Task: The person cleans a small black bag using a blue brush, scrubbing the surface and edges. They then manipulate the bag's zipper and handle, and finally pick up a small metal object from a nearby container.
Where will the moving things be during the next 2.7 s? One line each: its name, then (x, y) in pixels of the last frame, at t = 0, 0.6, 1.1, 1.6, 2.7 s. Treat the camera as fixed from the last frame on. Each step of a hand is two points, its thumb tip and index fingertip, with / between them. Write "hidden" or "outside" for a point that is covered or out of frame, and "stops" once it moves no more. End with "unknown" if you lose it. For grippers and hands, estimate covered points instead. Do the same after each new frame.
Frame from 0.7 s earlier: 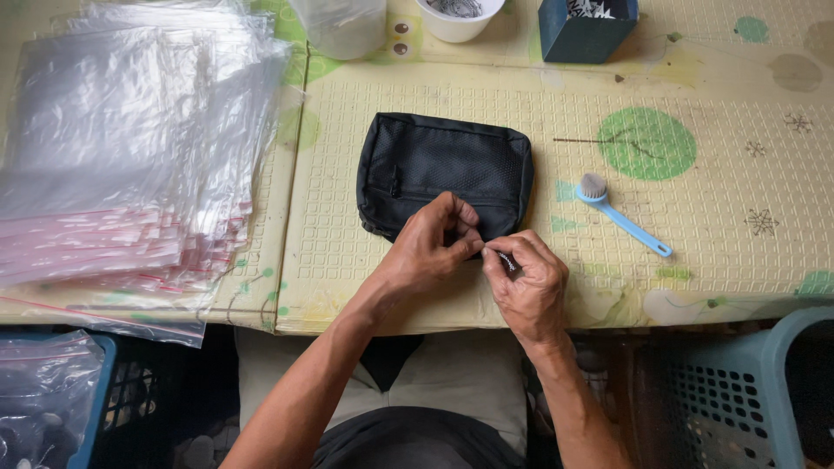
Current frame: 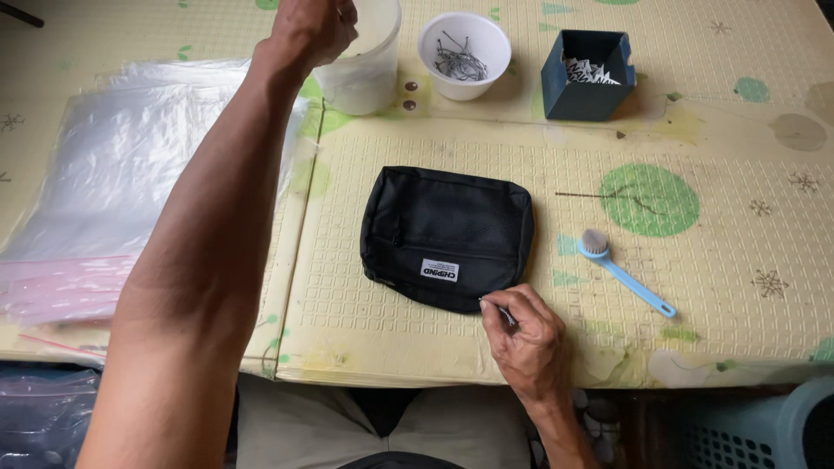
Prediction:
flat gray shaped hang tag: hidden hidden hidden (345, 36) (464, 304)
left hand: (333, 15)/(347, 31) (343, 62)/(347, 58) (333, 48)/(337, 56) (306, 14)/(323, 14) (467, 305)/(470, 300)

